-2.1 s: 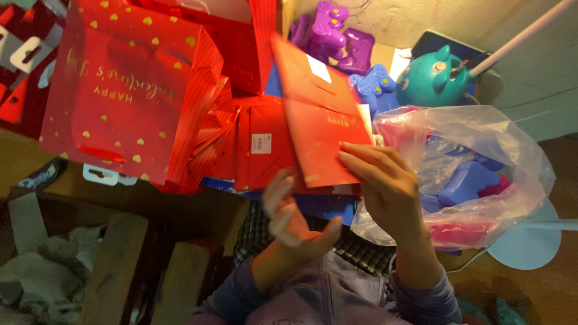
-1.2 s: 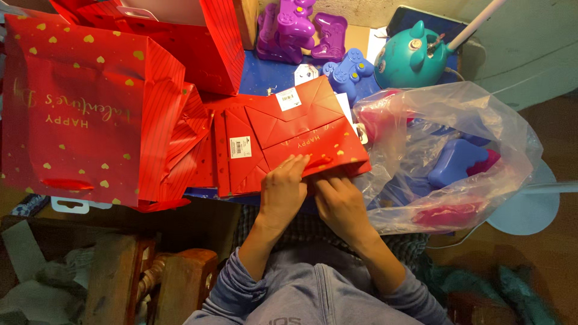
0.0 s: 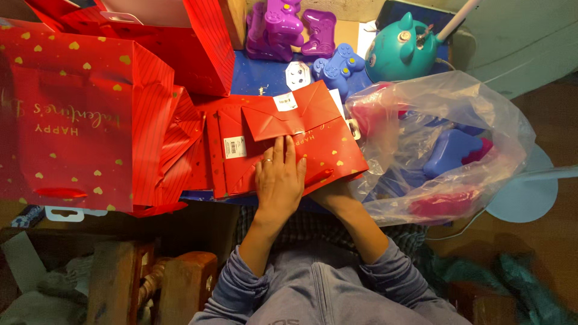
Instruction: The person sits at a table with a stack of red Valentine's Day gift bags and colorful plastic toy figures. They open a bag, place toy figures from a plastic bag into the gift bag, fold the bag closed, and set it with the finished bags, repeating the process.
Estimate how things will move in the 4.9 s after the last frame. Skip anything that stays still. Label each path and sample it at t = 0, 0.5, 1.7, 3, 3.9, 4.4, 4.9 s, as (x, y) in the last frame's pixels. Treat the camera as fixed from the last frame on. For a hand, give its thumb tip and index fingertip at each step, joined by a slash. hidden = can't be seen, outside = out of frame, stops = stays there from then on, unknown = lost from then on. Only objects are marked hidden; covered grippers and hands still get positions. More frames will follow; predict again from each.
red Valentine's gift bag: (307, 137) (305, 134) (283, 128) (290, 155) (271, 115) (275, 120) (290, 112)
blue toy game controller: (452, 152) (452, 152) (452, 152) (432, 158) (289, 162) (271, 120) (279, 97)
left hand: (304, 162)/(288, 138) (310, 160)/(280, 115) (236, 119)/(256, 85) (252, 127)/(240, 112) (234, 159)/(223, 92) (239, 162)/(256, 102) (242, 170)/(281, 122)
right hand: (300, 173)/(299, 156) (295, 170)/(293, 151) (305, 180)/(298, 160) (405, 169)/(430, 144) (292, 174)/(289, 136) (268, 111)/(276, 112) (287, 120)/(283, 106)

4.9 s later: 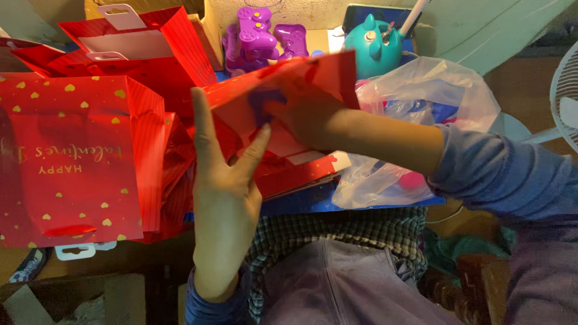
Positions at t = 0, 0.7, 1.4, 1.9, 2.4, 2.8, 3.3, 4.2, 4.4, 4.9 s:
red Valentine's gift bag: (275, 113) (315, 115) (304, 110) (290, 104) (289, 121) (291, 134) (285, 148) (278, 145) (282, 138) (312, 122)
blue toy game controller: (266, 106) (292, 125) (267, 123) (261, 126) (255, 141) stops
pink toy game controller: (363, 106) (363, 106) (363, 106) (363, 106) (363, 106) (363, 106) (366, 106) (443, 121) (429, 126) (289, 124)
left hand: (242, 175)/(269, 122) (270, 168)/(263, 112) (263, 159)/(240, 103) (256, 150)/(223, 94) (245, 163)/(216, 113) (246, 178)/(216, 135) (237, 196)/(203, 139) (229, 186)/(186, 131) (242, 182)/(201, 128) (280, 181)/(250, 124)
right hand: (278, 126)/(273, 114) (306, 121)/(306, 113) (260, 134)/(275, 127) (253, 136)/(260, 120) (363, 107)/(384, 102) (376, 122)/(374, 103) (362, 110)/(359, 100) (439, 128)/(436, 108) (435, 140)/(395, 109) (297, 136)/(311, 109)

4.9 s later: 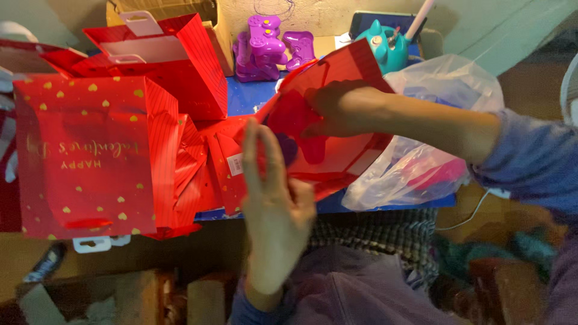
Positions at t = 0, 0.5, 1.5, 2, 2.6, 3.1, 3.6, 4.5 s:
red Valentine's gift bag: (321, 122) (318, 129) (261, 143) (279, 163) (303, 165) (311, 180) (320, 189) (324, 177)
pink toy game controller: (298, 125) (293, 115) (307, 147) stops
left hand: (288, 180)/(260, 124) (298, 200)/(275, 138) (208, 190)/(178, 141) (248, 222)/(228, 209) (275, 216)/(257, 219) (281, 233)/(260, 213) (284, 237)/(267, 205) (287, 231)/(247, 192)
right hand: (306, 138)/(320, 112) (295, 125)/(299, 116) (332, 164)/(338, 130) (347, 182)/(369, 175) (356, 187)/(368, 174) (368, 209)/(366, 181) (364, 209)/(366, 176) (383, 215)/(392, 147)

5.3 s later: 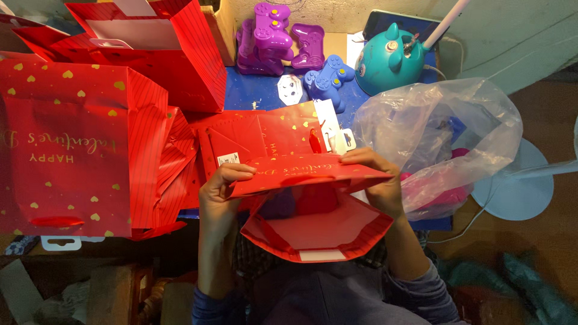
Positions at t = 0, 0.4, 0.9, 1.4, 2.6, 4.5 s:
red Valentine's gift bag: (312, 203) (312, 196) (309, 188) (311, 183) (325, 191) hidden
left hand: (254, 184)/(248, 175) (278, 230)/(233, 158) (271, 204)/(257, 181) (274, 198)/(268, 187) (256, 169)/(249, 140) (218, 157)/(191, 138)
right hand: (347, 181)/(346, 163) (351, 215)/(359, 145) (336, 202)/(347, 160) (352, 188)/(357, 163) (366, 179)/(359, 171) unknown

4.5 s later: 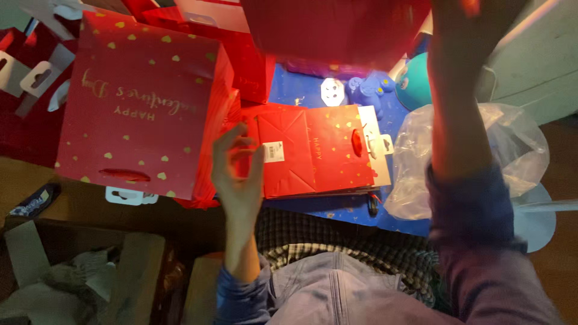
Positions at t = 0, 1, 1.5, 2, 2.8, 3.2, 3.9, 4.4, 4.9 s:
red Valentine's gift bag: (312, 150) (312, 150) (312, 150) (312, 150) (310, 153) (312, 157) (316, 162) stops
left hand: (262, 147)/(242, 126) (339, 182)/(339, 167) (341, 182)/(342, 169) (344, 184)/(337, 163) (330, 181)/(328, 168) (325, 184)/(325, 177) (341, 188)/(327, 166) (327, 198)/(327, 182) (338, 207)/(334, 183)

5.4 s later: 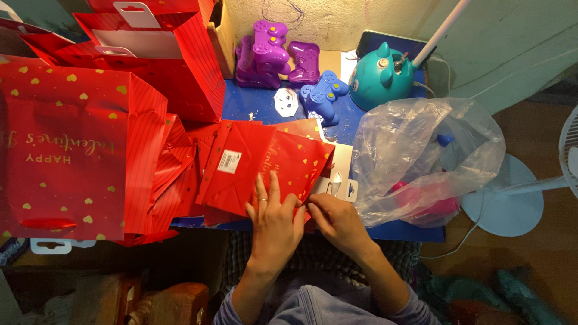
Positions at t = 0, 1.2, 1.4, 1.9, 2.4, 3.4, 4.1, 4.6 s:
red Valentine's gift bag: (269, 172) (298, 162) (295, 182) (326, 209) (316, 217) (312, 214) (312, 205) (321, 194)
clear plastic bag: (424, 161) (424, 161) (424, 161) (424, 161) (424, 161) (423, 162) (403, 149) (417, 154)
left hand: (304, 208)/(296, 201) (277, 153)/(270, 141) (275, 168)/(268, 158) (273, 189)/(267, 170) (276, 175)/(268, 153) (277, 164)/(274, 148) (280, 151)/(279, 136) (276, 165)/(279, 161)
right hand: (312, 208)/(308, 200) (326, 217)/(317, 197) (439, 210)/(422, 192) (451, 168)/(451, 161) (383, 220)/(394, 193) (506, 140)/(508, 128) (482, 107)/(474, 101) (412, 164)/(410, 157)

